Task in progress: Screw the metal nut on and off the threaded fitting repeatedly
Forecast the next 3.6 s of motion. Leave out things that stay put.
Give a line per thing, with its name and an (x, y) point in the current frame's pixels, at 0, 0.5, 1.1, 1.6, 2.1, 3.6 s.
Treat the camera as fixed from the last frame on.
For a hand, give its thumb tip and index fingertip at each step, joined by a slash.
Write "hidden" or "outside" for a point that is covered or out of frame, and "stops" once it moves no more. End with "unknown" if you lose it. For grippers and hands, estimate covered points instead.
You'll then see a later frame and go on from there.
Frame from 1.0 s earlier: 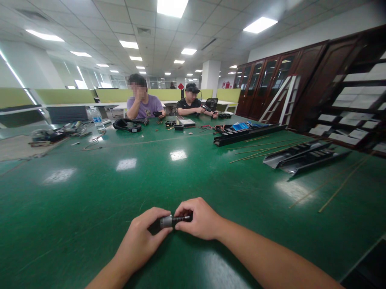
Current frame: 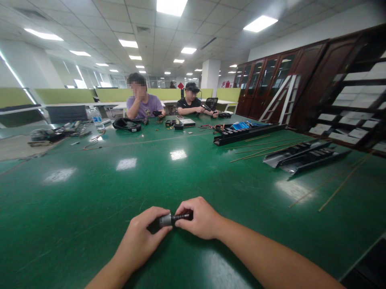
small metal nut: (176, 218) (177, 216) (177, 215) (178, 214) (179, 213) (181, 210)

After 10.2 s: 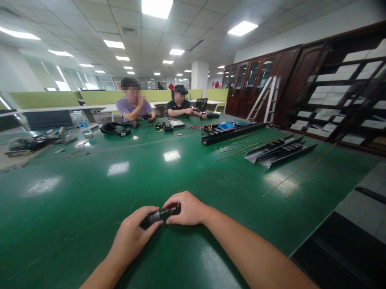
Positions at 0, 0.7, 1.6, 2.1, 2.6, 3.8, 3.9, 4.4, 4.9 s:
small metal nut: (165, 213) (165, 213) (166, 211) (167, 211) (167, 210) (169, 208) stops
right hand: (167, 224)/(163, 211) (166, 221)/(162, 213) (167, 218)/(164, 212) (168, 218)/(165, 213) (168, 217)/(166, 212) (167, 215)/(168, 210) (167, 214)/(168, 210) stops

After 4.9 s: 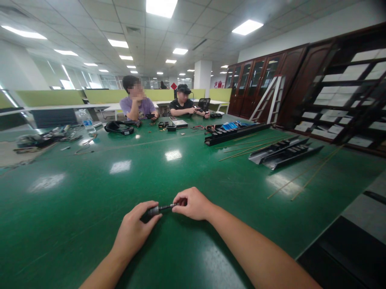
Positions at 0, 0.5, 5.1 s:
right hand: (173, 211)/(173, 207) (173, 210)/(173, 206) (173, 213)/(168, 199)

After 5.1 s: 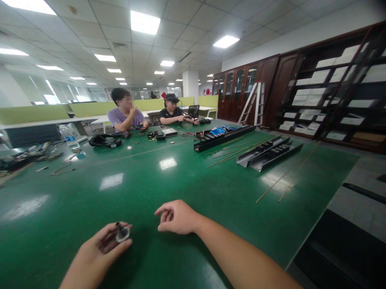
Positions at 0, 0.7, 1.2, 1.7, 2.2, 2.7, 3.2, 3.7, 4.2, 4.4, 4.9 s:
right hand: (157, 234)/(154, 217) (157, 241)/(153, 223) (155, 243)/(153, 229) (155, 243)/(153, 231) (156, 241)/(153, 231) (156, 237)/(154, 230) stops

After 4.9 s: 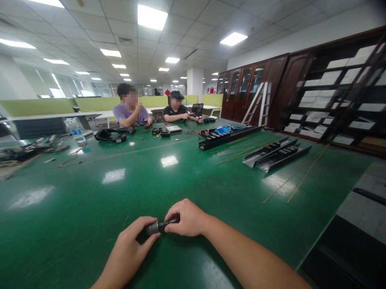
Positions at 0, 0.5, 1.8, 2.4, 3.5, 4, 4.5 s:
small metal nut: (166, 223) (167, 222) (169, 218) (170, 217) (168, 217) (168, 219) (163, 232)
right hand: (166, 231)/(164, 225) (166, 230)/(165, 224) (168, 225)/(168, 221) (169, 224)/(169, 219) (168, 224)/(168, 218) (168, 227)/(167, 221) (167, 246)/(159, 235)

